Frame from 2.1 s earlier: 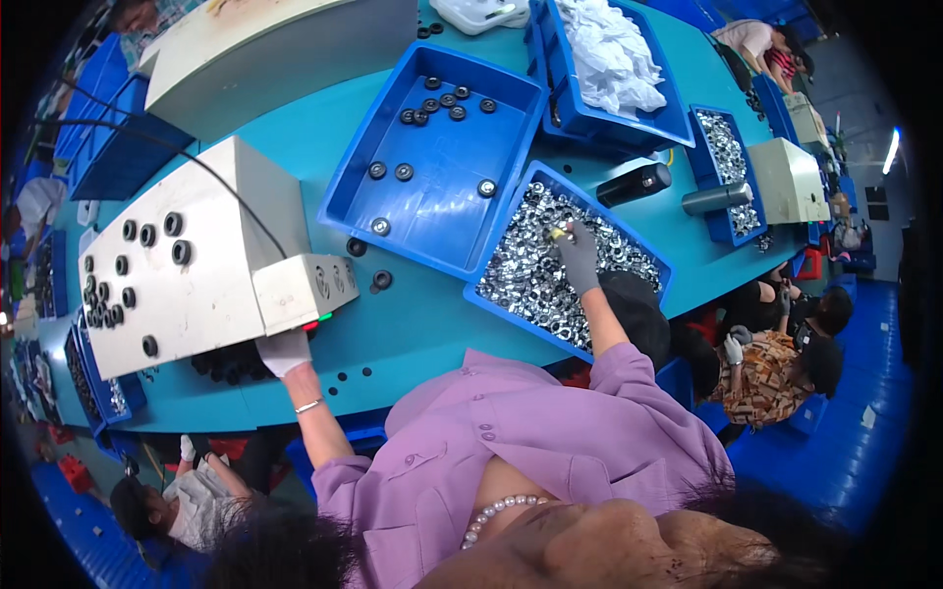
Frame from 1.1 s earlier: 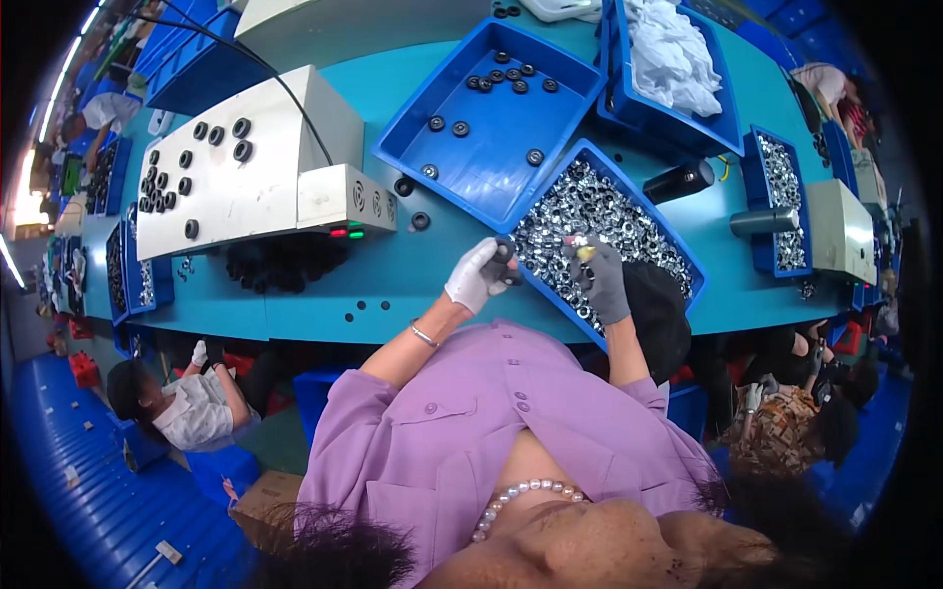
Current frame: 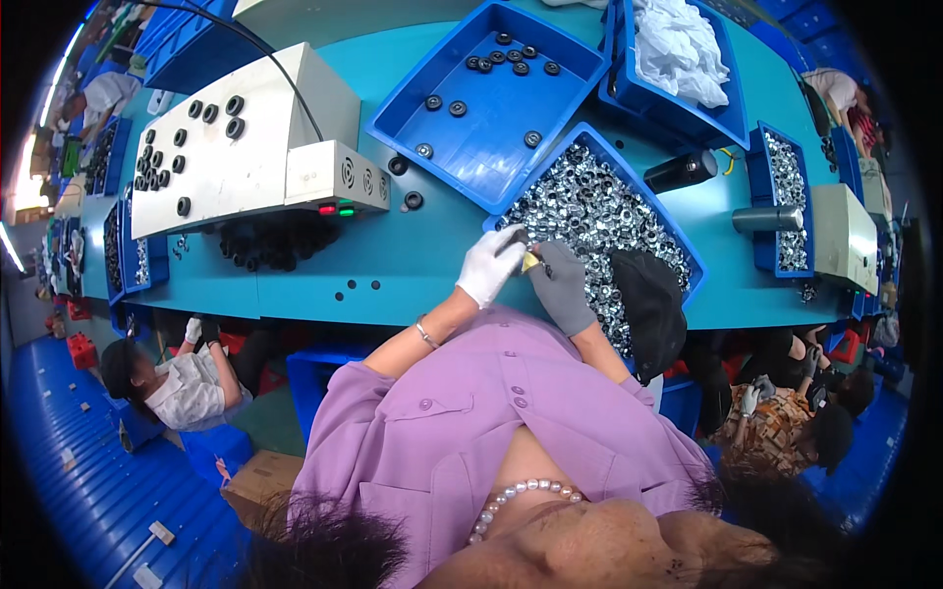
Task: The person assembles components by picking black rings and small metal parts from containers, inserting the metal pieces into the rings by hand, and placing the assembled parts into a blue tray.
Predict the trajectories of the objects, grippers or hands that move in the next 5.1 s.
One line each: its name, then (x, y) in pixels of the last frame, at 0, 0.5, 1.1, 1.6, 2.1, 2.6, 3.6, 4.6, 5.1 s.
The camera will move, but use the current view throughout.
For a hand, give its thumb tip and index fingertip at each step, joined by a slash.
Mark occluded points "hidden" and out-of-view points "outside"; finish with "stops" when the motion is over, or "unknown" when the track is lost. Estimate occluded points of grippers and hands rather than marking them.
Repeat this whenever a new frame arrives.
black ring: (520, 237) (529, 246) (530, 242) (525, 247) (517, 264) (512, 252) (509, 241) (437, 151) (437, 151)
left hand: (521, 247)/(522, 231) (519, 243)/(531, 250) (531, 246)/(535, 239) (522, 252)/(526, 240) (518, 271)/(518, 267) (514, 253)/(514, 250) (515, 246)/(506, 243) (478, 237)/(499, 251) (491, 239)/(515, 263)
right hand: (536, 261)/(536, 252) (543, 264)/(544, 243) (548, 262)/(539, 241) (533, 259)/(527, 250) (532, 279)/(525, 271) (529, 264)/(524, 256) (527, 251)/(519, 242) (535, 253)/(524, 252) (537, 276)/(525, 260)

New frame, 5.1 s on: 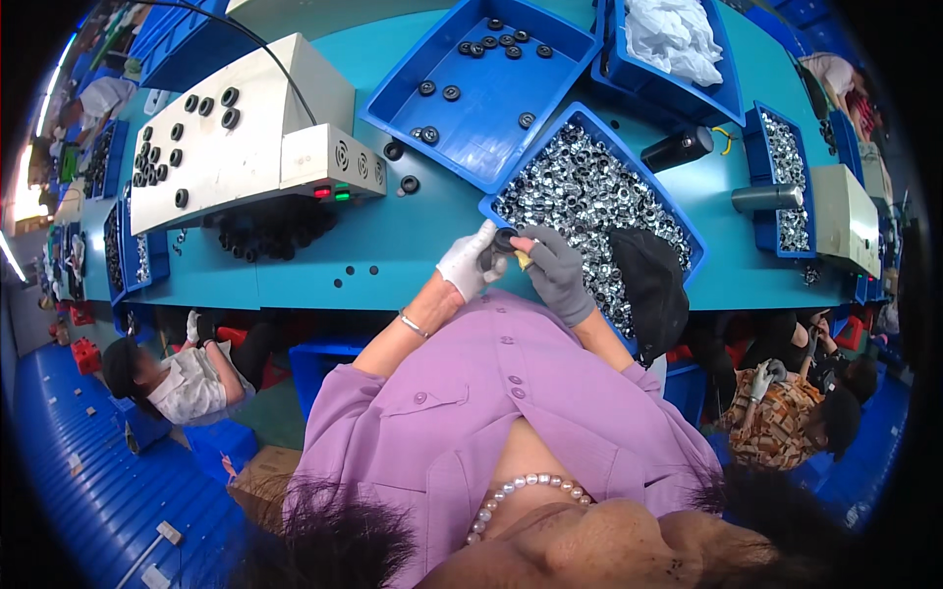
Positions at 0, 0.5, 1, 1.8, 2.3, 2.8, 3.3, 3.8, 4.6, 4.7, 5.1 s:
small silver metal insert: hidden (548, 247) (520, 247) (521, 249) hidden hidden hidden hidden hidden hidden hidden
left hand: (487, 220)/(512, 243) (489, 230)/(502, 229) (499, 245)/(507, 240) (512, 246)/(524, 250) (526, 241)/(528, 237) (514, 240)/(510, 239) (509, 226)/(513, 240) (516, 244)/(507, 243) stops
right hand: (533, 254)/(521, 238) (560, 248)/(549, 236) (529, 256)/(521, 238) (538, 261)/(521, 236) (536, 255)/(531, 243) (527, 258)/(525, 247) (527, 253)/(522, 255) (523, 259)/(520, 258) (526, 262)/(517, 262) (526, 264)/(517, 263) (532, 262)/(526, 269)

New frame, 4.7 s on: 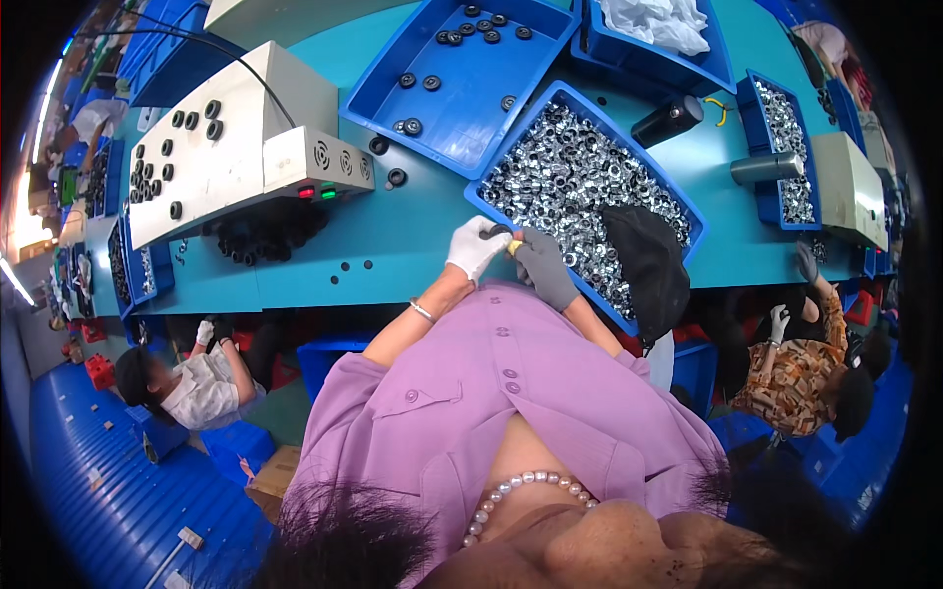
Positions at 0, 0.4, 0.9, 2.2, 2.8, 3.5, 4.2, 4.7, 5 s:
black ring: (501, 233) (509, 237) (507, 239) (488, 130) (430, 62) stops
black ring: hidden hidden hidden (469, 210) (494, 211) (515, 224) stops
left hand: (509, 235)/(500, 236) (507, 233)/(503, 244) (500, 227)/(506, 243) (431, 186)/(470, 188) (487, 221)/(486, 187) (511, 231)/(510, 211) (522, 227)/(523, 231) (521, 218)/(518, 220) (520, 222)/(519, 218)
right hand: (518, 248)/(510, 248) (524, 246)/(518, 254) (525, 236)/(520, 252) (512, 143)/(498, 139) (542, 213)/(531, 200) (535, 234)/(533, 214) (531, 237)/(525, 218) (530, 238)/(523, 223) (531, 229)/(522, 224)

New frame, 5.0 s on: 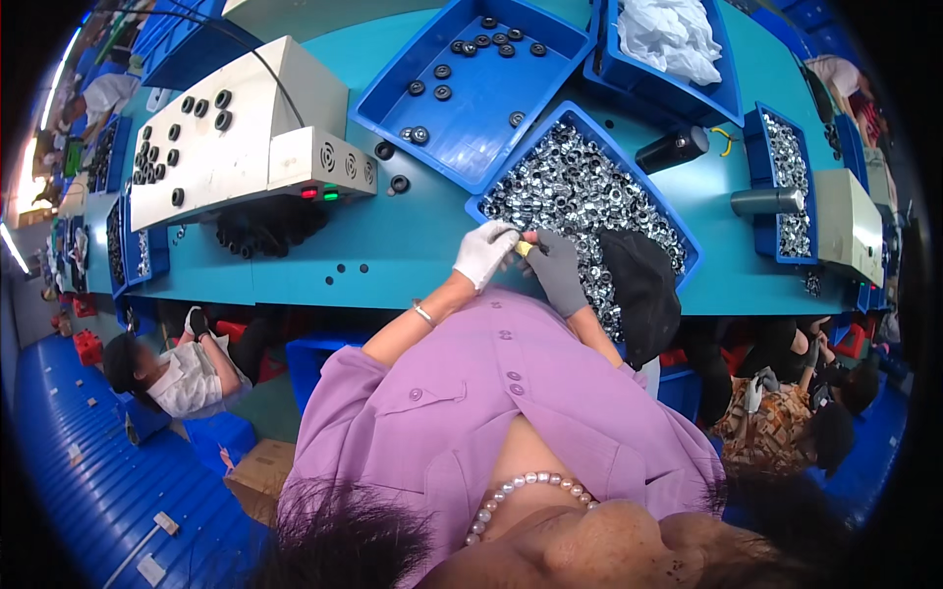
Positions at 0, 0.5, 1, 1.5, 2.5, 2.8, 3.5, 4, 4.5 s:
black ring: (514, 236) (500, 241) (498, 240) (470, 102) (468, 92) stops
black ring: hidden hidden hidden hidden hidden hidden (419, 229) (472, 230) (491, 227)
handful of black rings: hidden hidden hidden hidden hidden hidden (400, 260) (451, 256) (469, 258)
left hand: (516, 239)/(515, 234) (506, 244)/(505, 240) (503, 252)/(501, 245) (313, 204)/(304, 200) (282, 159)/(288, 148) (282, 167)/(291, 155) (383, 234)/(402, 233) (443, 216)/(456, 233) (473, 222)/(485, 211)
right hand: (526, 246)/(518, 240) (522, 258)/(510, 248) (517, 243)/(504, 238) (540, 158)/(529, 135) (574, 227)/(568, 216) (572, 226)/(567, 216) (598, 187)/(597, 178) (583, 191)/(585, 185) (559, 229)/(547, 216)

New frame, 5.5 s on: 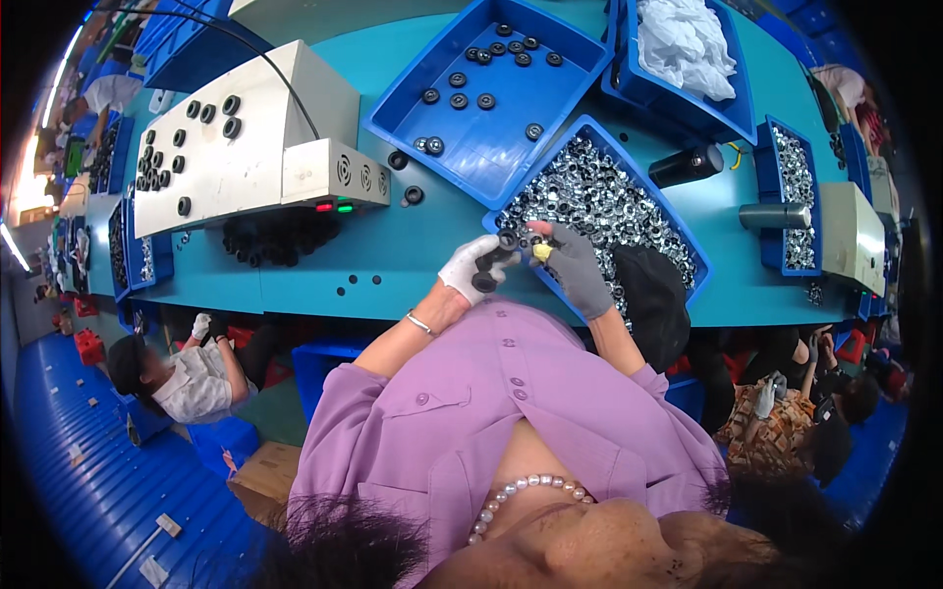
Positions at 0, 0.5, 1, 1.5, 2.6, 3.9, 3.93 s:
black ring: (508, 239) (513, 245) (511, 246) (511, 251) (481, 178) (398, 127) (398, 127)
handful of black rings: (485, 272) (492, 280) (493, 283) hidden (463, 270) (504, 297) (505, 298)
left hand: (493, 237)/(503, 240) (505, 243)/(514, 247) (513, 250)/(514, 248) (515, 255)/(513, 252) (468, 243)/(475, 228) (513, 268)/(519, 273) (518, 271)/(526, 275)
right hand: (536, 251)/(528, 232) (536, 256)/(524, 233) (528, 261)/(519, 245) (528, 268)/(518, 252) (557, 192)/(550, 173) (539, 272)/(545, 269) (540, 273)/(545, 270)

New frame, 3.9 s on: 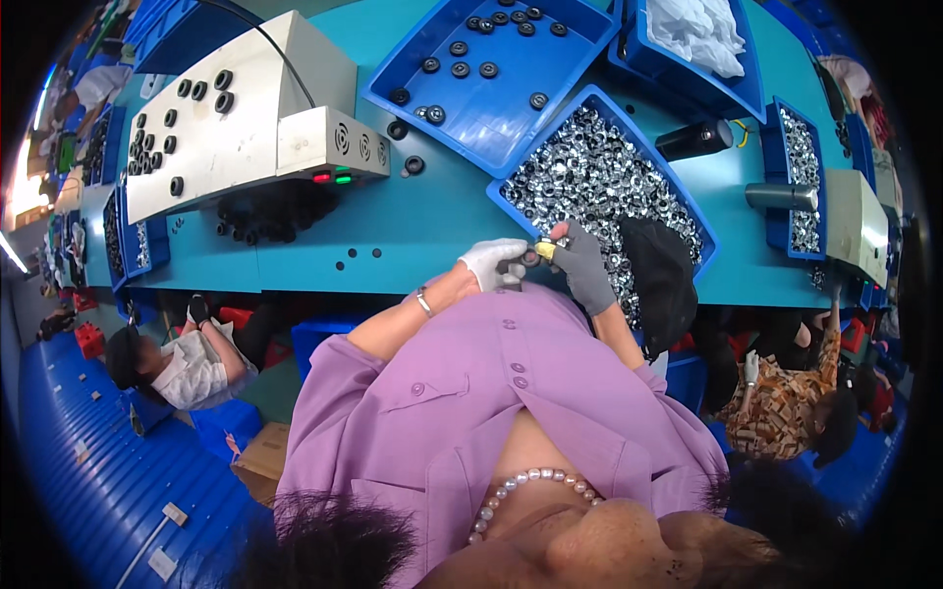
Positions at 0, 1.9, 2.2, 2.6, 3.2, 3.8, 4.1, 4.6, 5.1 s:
black ring: (528, 258) (523, 234) (516, 239) (521, 241) (523, 239) (521, 235) (518, 230) (517, 239) (514, 246)
handful of black rings: (510, 271) (509, 239) (506, 242) (499, 273) (498, 268) (504, 269) hidden hidden hidden
small silver metal insert: hidden (545, 239) (530, 240) (527, 240) (523, 239) hidden hidden hidden hidden
left hand: (523, 243)/(531, 247) (531, 249)/(519, 224) (527, 253)/(516, 227) (518, 241)/(525, 237) (511, 234)/(521, 240) (526, 241)/(526, 238) (523, 235)/(517, 228) (521, 247)/(518, 242) (519, 251)/(511, 252)
right hand: (546, 246)/(551, 242) (563, 251)/(552, 232) (542, 250)/(539, 232) (534, 255)/(528, 242) (543, 253)/(530, 232) (540, 251)/(529, 231) (539, 249)/(525, 234) (535, 252)/(524, 236) (535, 263)/(526, 248)

